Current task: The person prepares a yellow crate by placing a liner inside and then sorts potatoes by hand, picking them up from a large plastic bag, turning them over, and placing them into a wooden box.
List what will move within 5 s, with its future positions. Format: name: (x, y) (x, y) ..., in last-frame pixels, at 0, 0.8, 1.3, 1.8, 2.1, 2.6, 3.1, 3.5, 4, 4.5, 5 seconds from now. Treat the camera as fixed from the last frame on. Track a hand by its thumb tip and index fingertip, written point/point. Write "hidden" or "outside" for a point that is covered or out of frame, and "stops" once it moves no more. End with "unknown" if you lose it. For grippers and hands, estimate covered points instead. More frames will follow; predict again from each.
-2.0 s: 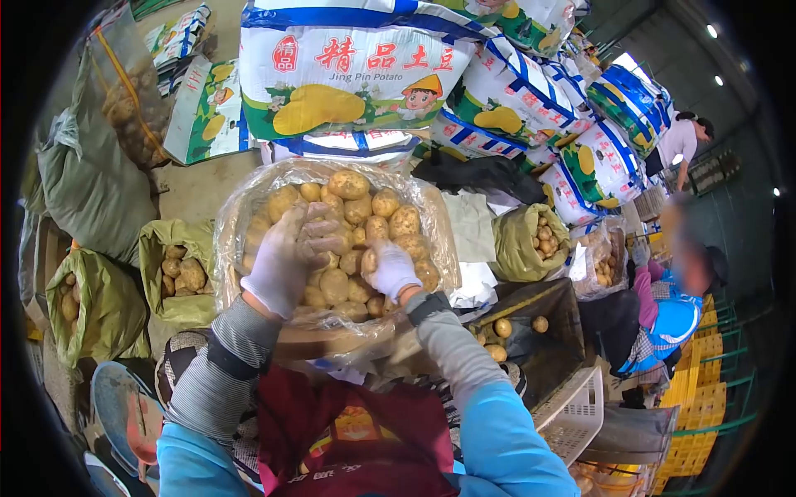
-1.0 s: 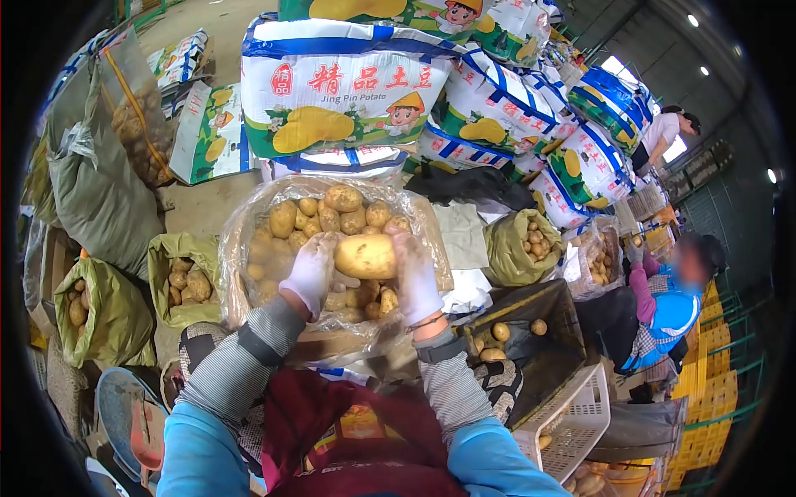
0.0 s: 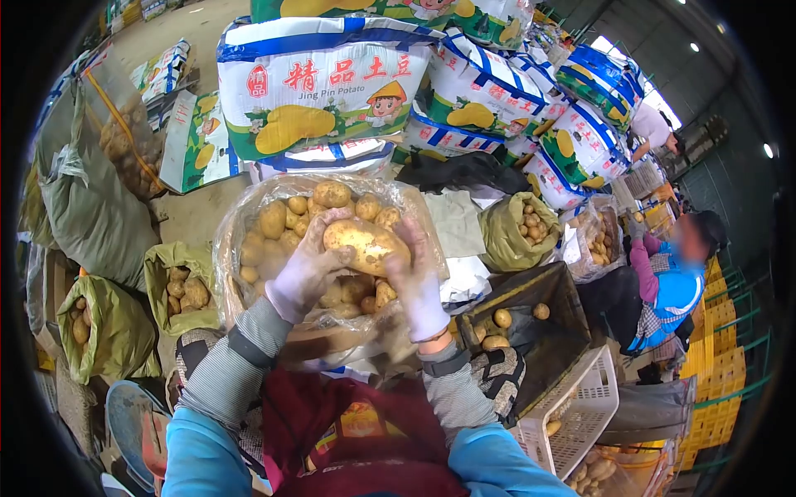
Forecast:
large oblong potato: (367, 247) (366, 263) (396, 264) hidden hidden hidden hidden hidden hidden hidden hidden
round yellow potato: hidden hidden hidden (350, 262) (321, 240) (293, 240) (352, 232) (529, 270) outside hidden hidden
left hand: (350, 256)/(357, 218) (367, 255)/(348, 230) (328, 255)/(323, 247) (282, 232)/(285, 219) (261, 222)/(261, 213) (253, 222)/(260, 214) (347, 253)/(337, 212) (373, 246)/(364, 217) unknown
right hand: (383, 259)/(405, 221) (363, 277)/(384, 247) (414, 270)/(418, 252) (499, 288)/(495, 285) (330, 261)/(335, 243) (292, 259)/(307, 221) (354, 262)/(379, 218) (484, 283)/(513, 247) unknown

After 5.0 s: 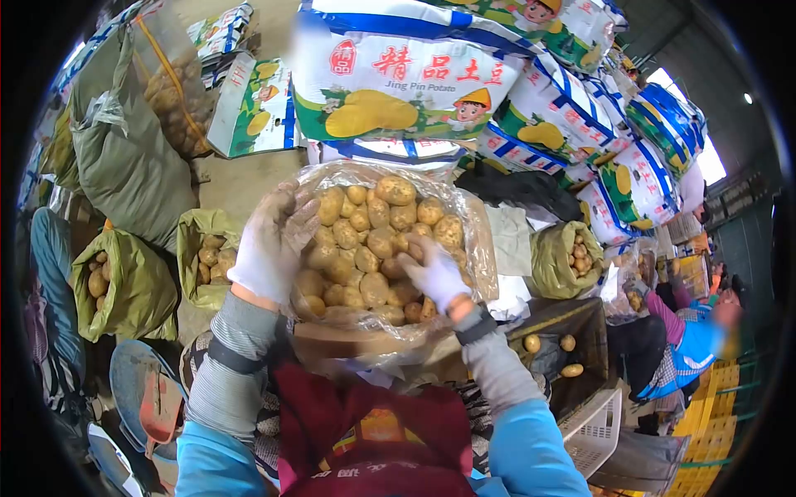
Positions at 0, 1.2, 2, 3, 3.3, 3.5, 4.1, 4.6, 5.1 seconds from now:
large speckled potato: (409, 247) (426, 262) (432, 270) hidden hidden hidden hidden hidden hidden
rough brown potato: (396, 190) (396, 190) (396, 190) (396, 190) (377, 199) (378, 202) (431, 262) (436, 267) (438, 267)
left hand: (286, 202)/(292, 188) (433, 295)/(434, 255) (439, 300)/(445, 262) (321, 217)/(325, 190) (305, 193)/(309, 180) (291, 179)/(313, 178) (405, 275)/(430, 242) (430, 267)/(428, 245) (434, 288)/(442, 243)
right hand: (403, 258)/(413, 239) (447, 251)/(460, 234) (449, 254)/(456, 237) (467, 256)/(473, 265) (368, 221)/(381, 198) (370, 216)/(380, 194) (415, 273)/(438, 245) (457, 242)/(437, 245) (465, 239)/(450, 244)

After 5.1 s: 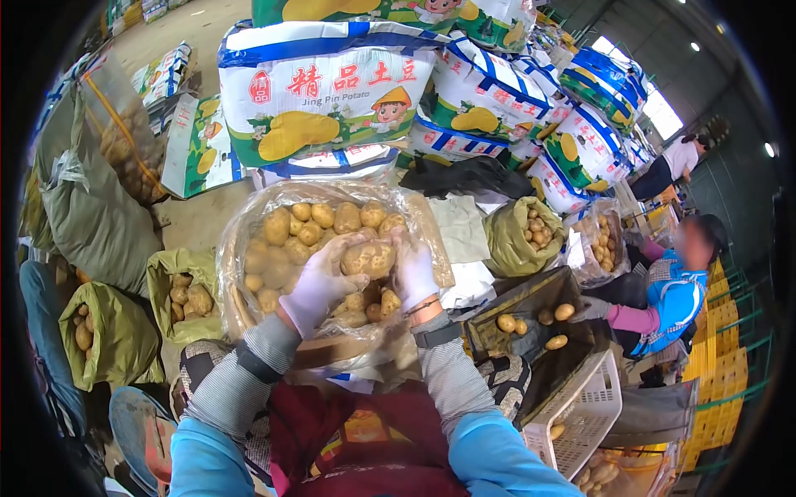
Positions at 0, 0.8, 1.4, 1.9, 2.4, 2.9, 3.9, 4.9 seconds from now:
rough brown potato: (368, 260) (367, 259) (365, 263) (349, 245) (345, 253) (347, 268) (712, 400) hidden
left hand: (365, 279)/(367, 237) (366, 282)/(371, 253) (370, 286)/(368, 240) (359, 271)/(354, 232) (325, 255)/(351, 245) (354, 267)/(351, 244) (301, 265)/(312, 250) (212, 215)/(230, 207)
right hand: (397, 231)/(385, 239) (370, 261)/(382, 243) (381, 252)/(382, 264) (383, 245)/(372, 249) (370, 238)/(365, 236) (346, 283)/(364, 245) (706, 398)/(714, 397) (297, 237)/(296, 232)

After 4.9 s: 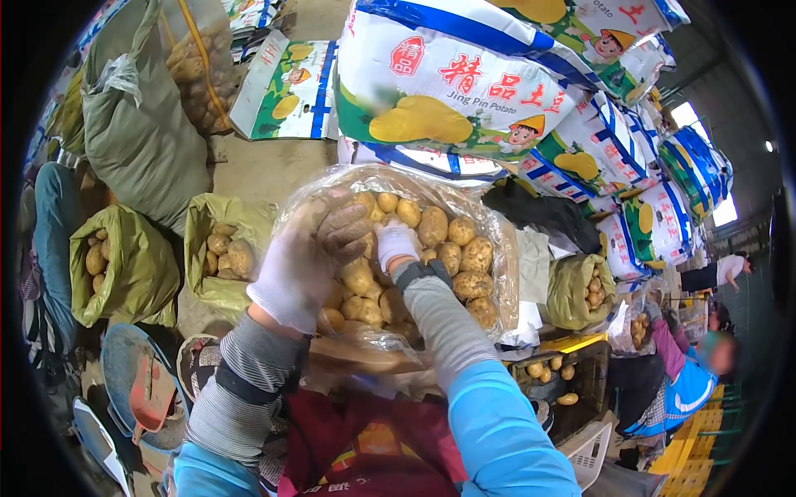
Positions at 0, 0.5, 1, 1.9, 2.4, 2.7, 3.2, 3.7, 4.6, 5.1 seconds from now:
long yellow potato: (391, 227) (452, 244) (490, 309) (476, 314) (530, 335) (566, 373) hidden hidden hidden hidden
round dirty potato: hidden hidden hidden hidden hidden (446, 292) (422, 257) (511, 332) (580, 372) (562, 350)
left hand: (319, 202)/(344, 196) (435, 268)/(432, 229) (486, 340)/(499, 290) (479, 308)/(467, 295) (426, 268)/(438, 267) (372, 252)/(389, 240) (369, 224)/(383, 215) (458, 311)/(453, 266) (510, 329)/(514, 309) (497, 307)/(494, 293)
right hand: (383, 233)/(382, 226) (484, 237)/(446, 249) (517, 284)/(501, 272) (507, 308)/(493, 307) (551, 329)/(550, 325) (572, 361)/(571, 364) (402, 269)/(417, 239) (440, 314)/(485, 249) (506, 349)/(537, 306) (492, 342)/(518, 299)

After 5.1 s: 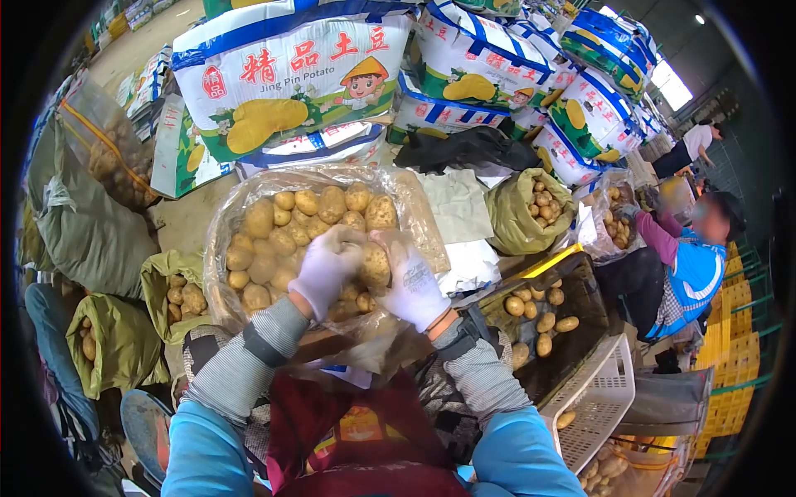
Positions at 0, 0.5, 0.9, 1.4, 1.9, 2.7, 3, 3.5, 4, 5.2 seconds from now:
round dirty potato: (373, 263) (355, 273) (320, 265) (316, 271) (289, 283) (270, 290) (281, 285) (272, 291) (283, 295) (294, 284)
left hand: (362, 250)/(362, 238) (339, 291)/(352, 242) (342, 282)/(341, 240) (319, 251)/(329, 225) (323, 273)/(324, 242) (308, 245)/(316, 223) (332, 269)/(328, 221) (318, 282)/(332, 262) (326, 290)/(334, 251) (317, 250)/(339, 256)
right hand: (374, 286)/(373, 233) (364, 266)/(373, 232) (364, 244)/(366, 223) (343, 255)/(357, 229) (330, 263)/(340, 223) (348, 230)/(325, 227) (342, 248)/(331, 231) (343, 247)/(351, 237) (361, 241)/(361, 232) (366, 245)/(355, 247)

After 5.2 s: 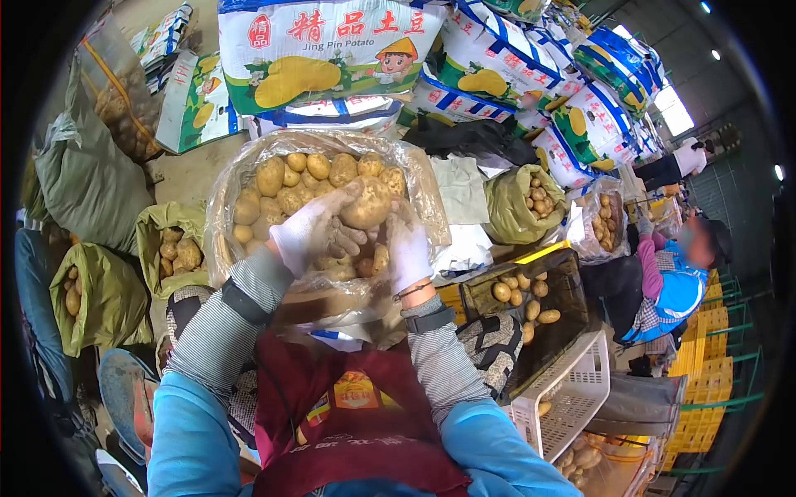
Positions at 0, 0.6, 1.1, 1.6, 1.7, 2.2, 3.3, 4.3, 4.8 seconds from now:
round dirty potato: (366, 203) (444, 184) (425, 188) (522, 265) (520, 282) hidden hidden hidden hidden
smooth oval potato: hidden hidden hidden hidden hidden (367, 251) (384, 221) (560, 252) hidden
left hand: (354, 196)/(368, 207) (381, 241)/(407, 258) (382, 237)/(405, 272) (287, 170)/(335, 194) (275, 168)/(323, 189) (273, 155)/(323, 171) (355, 226)/(364, 204) (341, 185)/(353, 190) (307, 216)/(324, 205)
right hand: (395, 200)/(380, 203) (475, 181)/(433, 164) (421, 182)/(438, 169) (536, 251)/(525, 253) (528, 263)/(518, 265) (369, 250)/(375, 235) (390, 234)/(396, 202) (569, 265)/(570, 239) unknown

